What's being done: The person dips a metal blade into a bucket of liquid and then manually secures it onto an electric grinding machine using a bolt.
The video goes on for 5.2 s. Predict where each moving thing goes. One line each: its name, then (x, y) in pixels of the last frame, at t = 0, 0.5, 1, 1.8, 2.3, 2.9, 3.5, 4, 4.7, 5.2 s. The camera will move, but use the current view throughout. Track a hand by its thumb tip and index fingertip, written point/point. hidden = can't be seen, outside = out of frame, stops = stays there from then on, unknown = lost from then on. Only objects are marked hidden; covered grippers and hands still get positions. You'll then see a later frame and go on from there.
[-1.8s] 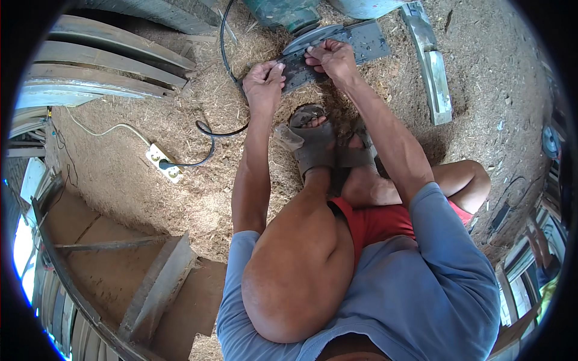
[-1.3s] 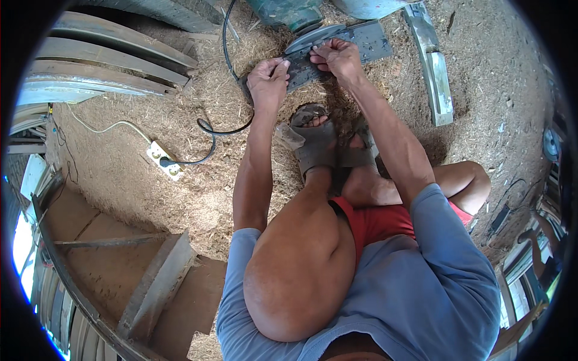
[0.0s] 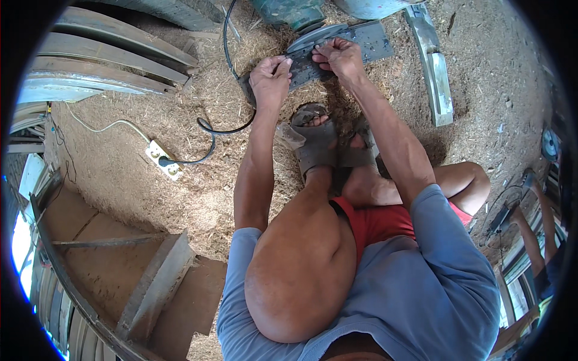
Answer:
small slotted metal planer blade: (303, 56) (304, 55) (310, 52) (367, 84) hidden hidden (333, 19) (298, 101) (297, 88) (285, 107)
left hand: (290, 60)/(286, 60) (292, 59)/(288, 58) (296, 57)/(293, 56) (317, 84)/(319, 73) (266, 111)/(266, 99) (269, 108)/(270, 98) (284, 111)/(283, 99) (289, 94)/(288, 93) (298, 117)/(294, 102) (272, 120)/(300, 95)
right hand: (319, 45)/(318, 47) (322, 43)/(322, 47) (327, 41)/(327, 44) (382, 74)/(368, 66) outside outside (340, 24)/(352, 24) (299, 101)/(302, 99) (304, 97)/(305, 101) (297, 110)/(294, 115)

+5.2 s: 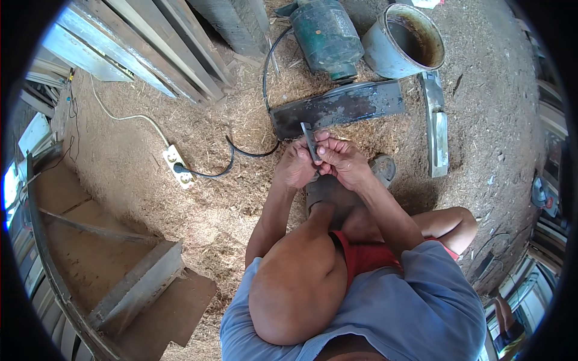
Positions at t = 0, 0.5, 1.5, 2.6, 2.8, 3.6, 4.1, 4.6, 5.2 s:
small slotted metal planer blade: (311, 143) (306, 144) (360, 139) (370, 145) (369, 144) (333, 108) (324, 101) stops
left hand: (301, 152)/(325, 136) (303, 153)/(321, 140) (357, 136)/(356, 131) (366, 140)/(364, 135) (364, 140)/(362, 136) (319, 115)/(314, 115) (314, 107)/(309, 106) stops
right hand: (320, 148)/(315, 152) (317, 149)/(312, 153) (369, 153)/(368, 146) (378, 154)/(376, 148) (379, 151)/(376, 147) (347, 108)/(347, 108) (339, 98)/(339, 102) (339, 95)/(340, 100) (337, 94)/(339, 101)

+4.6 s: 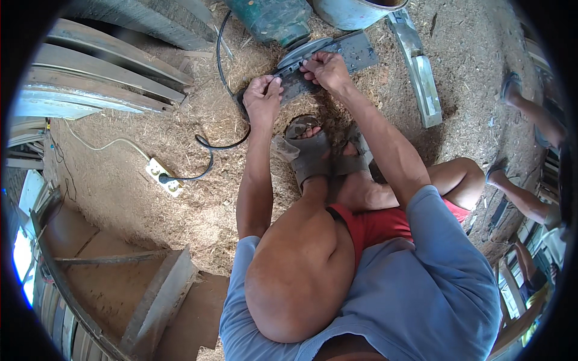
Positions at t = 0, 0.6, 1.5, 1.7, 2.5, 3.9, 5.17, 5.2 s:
small slotted metal planer blade: (289, 72) (286, 72) (289, 72) (289, 71) (287, 72) (296, 69) (302, 65) (302, 65)
left hand: (277, 80)/(274, 79) (274, 79)/(271, 79) (276, 77)/(274, 78) (277, 77)/(275, 78) (276, 78)/(273, 78) (283, 73)/(281, 74) (289, 70)/(286, 72) (290, 70)/(286, 72)
right hand: (302, 61)/(305, 66) (299, 61)/(303, 67) (302, 60)/(304, 65) (304, 60)/(305, 63) (300, 60)/(303, 65) (311, 56)/(310, 59) (318, 55)/(316, 58) (317, 55)/(316, 58)

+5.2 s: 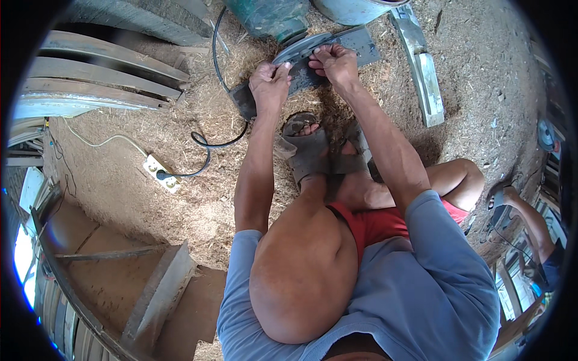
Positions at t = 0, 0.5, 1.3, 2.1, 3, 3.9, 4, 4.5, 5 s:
small slotted metal planer blade: (301, 60) (296, 69) (304, 95) (355, 86) (432, 100) (428, 100) (426, 100) (421, 98) (420, 98)
left hand: (287, 64)/(284, 67) (274, 75)/(273, 75) (303, 95)/(295, 78) (361, 119)/(356, 61) (437, 117)/(425, 98) (436, 119)/(425, 102) (435, 118)/(423, 101) (432, 120)/(421, 99) (429, 115)/(418, 100)
right hand: (317, 50)/(315, 52) (313, 60)/(311, 65) (315, 105)/(313, 103) (365, 100)/(360, 95) (444, 113)/(433, 120) (442, 111)/(432, 121) (440, 110)/(431, 120) (436, 108)/(427, 119) (435, 108)/(426, 120)

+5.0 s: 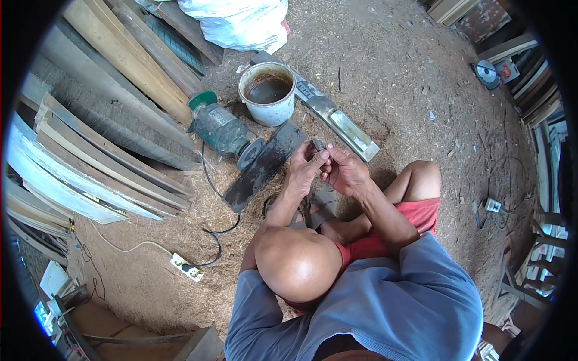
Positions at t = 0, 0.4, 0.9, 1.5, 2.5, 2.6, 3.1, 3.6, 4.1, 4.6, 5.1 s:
small slotted metal planer blade: (318, 145) (313, 148) (299, 160) (296, 165) (296, 170) (293, 171) (275, 175) (262, 165) (256, 166) stops
left hand: (327, 151)/(323, 147) (325, 161)/(317, 143) (286, 168)/(315, 153) (292, 173)/(309, 160) (283, 167)/(294, 152) (279, 168)/(282, 156) (267, 184)/(265, 183) (256, 177)/(255, 179) (249, 176)/(248, 176) stops
right hand: (330, 144)/(328, 155) (326, 150)/(323, 156) (312, 166)/(310, 171) (309, 169)/(307, 175) (306, 173)/(304, 179) (305, 170)/(302, 177) (286, 168)/(285, 170) (272, 161)/(272, 159) (262, 158)/(265, 160) stops

